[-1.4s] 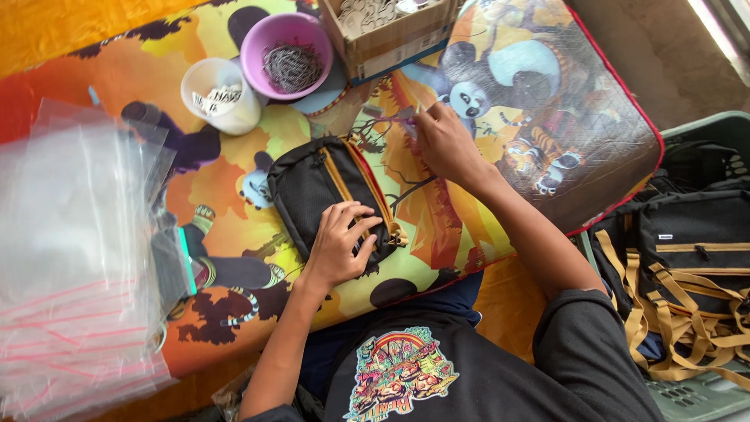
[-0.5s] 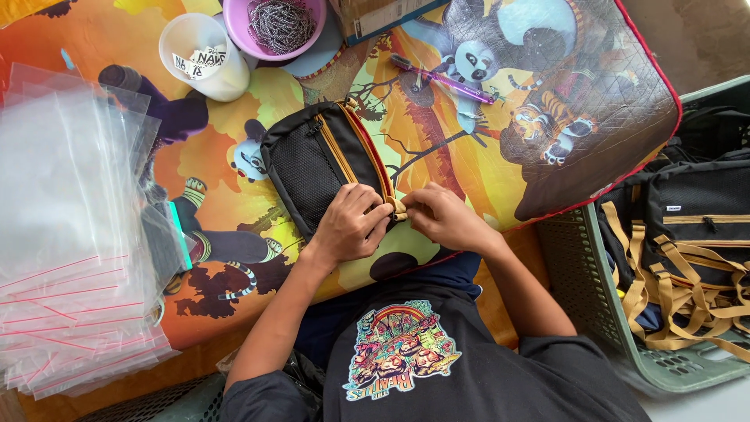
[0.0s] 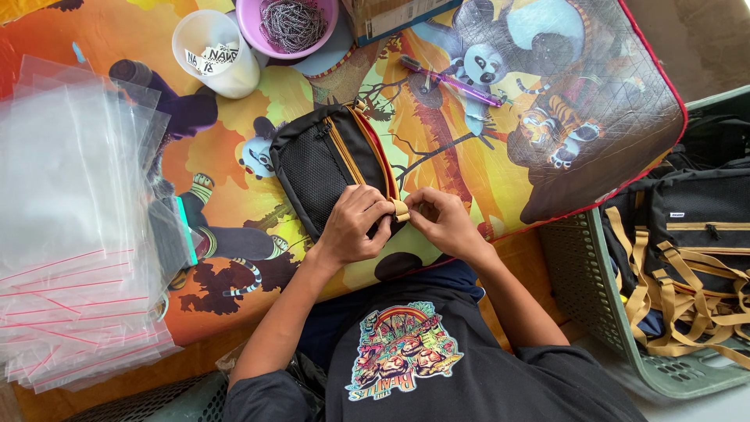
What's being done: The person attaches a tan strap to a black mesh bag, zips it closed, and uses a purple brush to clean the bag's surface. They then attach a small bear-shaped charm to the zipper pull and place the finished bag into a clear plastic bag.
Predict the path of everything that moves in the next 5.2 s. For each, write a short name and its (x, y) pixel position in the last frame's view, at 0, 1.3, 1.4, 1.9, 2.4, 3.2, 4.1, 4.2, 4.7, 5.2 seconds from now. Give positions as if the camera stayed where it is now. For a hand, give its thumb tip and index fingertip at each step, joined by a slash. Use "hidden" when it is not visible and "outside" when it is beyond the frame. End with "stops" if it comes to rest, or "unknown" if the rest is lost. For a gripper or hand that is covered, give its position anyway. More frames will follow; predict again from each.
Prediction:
left hand: (388, 216)/(394, 213) (393, 202)/(390, 207) (392, 205)/(391, 205) (395, 211)/(391, 209) (392, 206)/(393, 205) (410, 227)/(395, 215) (407, 219)/(397, 218) (406, 219)/(397, 220) (409, 218)/(399, 220) (403, 208)/(400, 206)
right hand: (405, 214)/(405, 210) (405, 208)/(409, 196) (410, 205)/(411, 195) (412, 214)/(407, 197) (397, 205)/(393, 199) (402, 207)/(403, 207) (407, 196)/(411, 193) (407, 196)/(411, 193) (410, 191)/(412, 188) (409, 202)/(408, 197)

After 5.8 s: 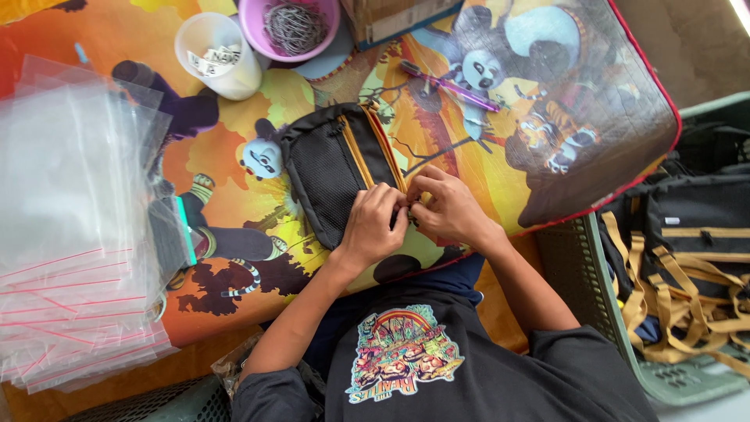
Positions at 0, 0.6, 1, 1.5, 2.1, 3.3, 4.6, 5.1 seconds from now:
brown and white bear-shaped charm: hidden hidden hidden hidden hidden (376, 178) (373, 200) (374, 201)
left hand: (405, 213)/(404, 208) (287, 144)/(292, 139) (276, 107)/(279, 106) (286, 57)/(289, 56) outside (367, 174)/(373, 170) (376, 211)/(375, 184) (376, 211)/(375, 185)
right hand: (413, 205)/(411, 200) (317, 98)/(329, 94) (292, 39)/(294, 32) outside outside (385, 196)/(377, 184) (398, 200)/(391, 193) (395, 199)/(390, 198)

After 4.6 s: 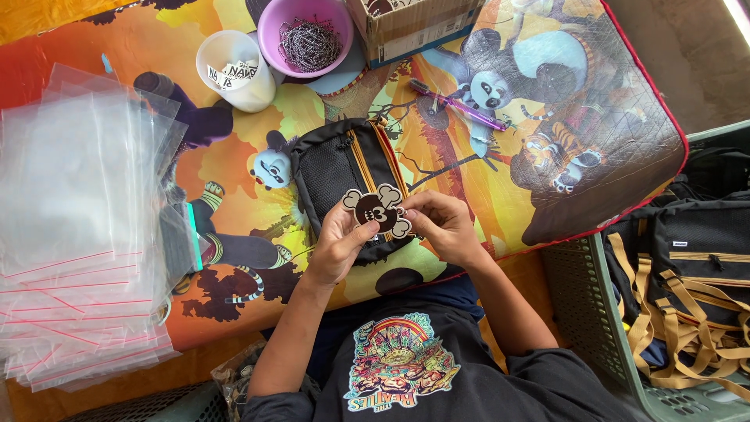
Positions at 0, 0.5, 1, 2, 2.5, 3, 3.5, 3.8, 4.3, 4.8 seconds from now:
brown and white bear-shaped charm: (377, 212) (378, 213) (374, 214) (348, 217) (355, 226) (340, 221) (347, 219) (349, 219) (354, 226) (337, 222)
small metal ball chain: hidden hidden (393, 209) (386, 204) (377, 209) (357, 217) (353, 209) (352, 209) (377, 217) (398, 214)
left hand: (379, 223)/(380, 197) (379, 224)/(380, 198) (381, 225)/(377, 211) (347, 219)/(339, 229) (378, 230)/(373, 198) (365, 228)/(372, 205) (347, 207)/(352, 205) (347, 208)/(352, 205) (353, 212)/(355, 210) (402, 224)/(399, 212)
right hand: (402, 213)/(395, 206) (399, 212)/(394, 212) (390, 216)/(388, 203) (410, 199)/(412, 198) (380, 213)/(378, 210) (361, 218)/(357, 214) (345, 254)/(350, 245) (349, 249)/(352, 246) (407, 218)/(404, 217) (403, 218)/(401, 212)

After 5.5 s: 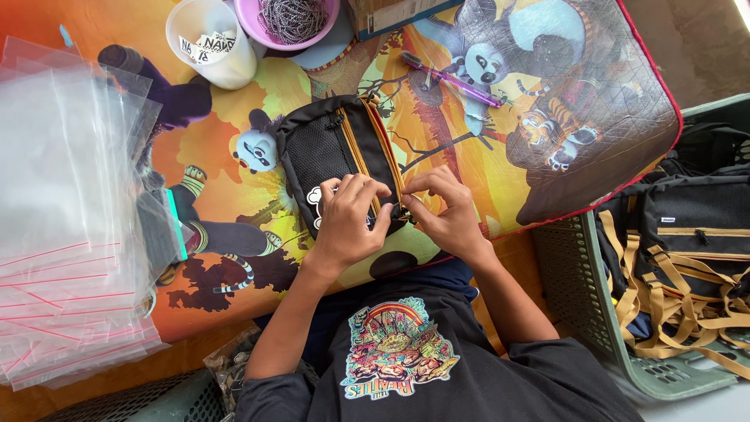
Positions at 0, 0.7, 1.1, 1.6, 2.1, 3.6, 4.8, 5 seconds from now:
left hand: (390, 206)/(388, 198) (402, 200)/(403, 197) (400, 201)/(402, 201) (403, 204)/(405, 203) (402, 208)/(399, 208) (406, 202)/(401, 206) (391, 183)/(397, 186) (356, 168)/(379, 172)
right hand: (401, 196)/(401, 193) (400, 198)/(399, 190) (411, 211)/(414, 207) (413, 204)/(417, 203) (412, 205)/(419, 203) (416, 201)/(420, 192) (423, 199)/(424, 202) (407, 195)/(410, 190)

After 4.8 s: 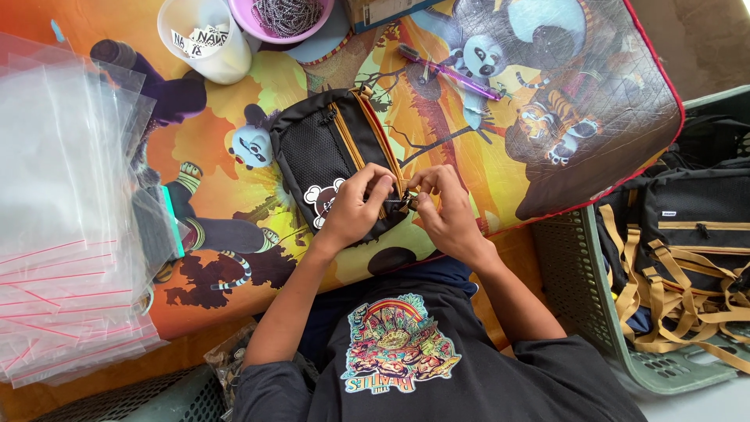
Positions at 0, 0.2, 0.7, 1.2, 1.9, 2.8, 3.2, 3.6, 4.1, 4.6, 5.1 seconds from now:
brown and white bear-shaped charm: (328, 203) (328, 203) (328, 203) (343, 208) (355, 209) stops
small metal ball chain: (396, 200) (385, 201) (368, 202) (377, 203) (388, 200) (386, 200) (379, 192) (373, 192) stops
left hand: (388, 178)/(395, 181) (353, 162)/(377, 167) (323, 170)/(336, 168) (349, 214)/(346, 201) (373, 196)/(360, 212) (375, 193)/(377, 192) (372, 191)/(374, 191) (372, 191)/(373, 194) (371, 192)/(376, 202) (371, 194)/(373, 195) (370, 192)/(375, 192)
right hand: (421, 194)/(422, 197) (405, 190)/(408, 185) (385, 184)/(377, 191) (403, 182)/(398, 189) (405, 188)/(398, 189) (397, 168)/(397, 157) (379, 183)/(377, 178) (376, 188)/(375, 187) (374, 191)/(373, 196) (372, 194)/(384, 188) (375, 191)/(379, 193)

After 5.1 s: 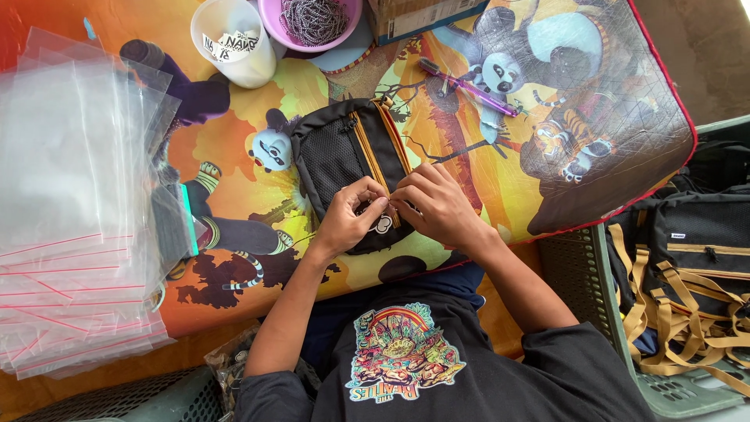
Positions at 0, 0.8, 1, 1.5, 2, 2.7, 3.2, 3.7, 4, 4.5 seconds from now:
left hand: (388, 199)/(393, 200) (378, 194)/(378, 202) (384, 198)/(382, 200) (377, 199)/(378, 206) (383, 197)/(383, 207) (377, 196)/(377, 199) (375, 196)/(374, 203) (375, 196)/(376, 203) (378, 195)/(381, 201) (380, 195)/(382, 201)
right hand: (394, 198)/(398, 201) (383, 200)/(391, 205) (386, 193)/(390, 202) (380, 202)/(384, 198) (384, 201)/(383, 208) (381, 201)/(387, 204) (385, 199)/(384, 198) (388, 195)/(390, 197) stops

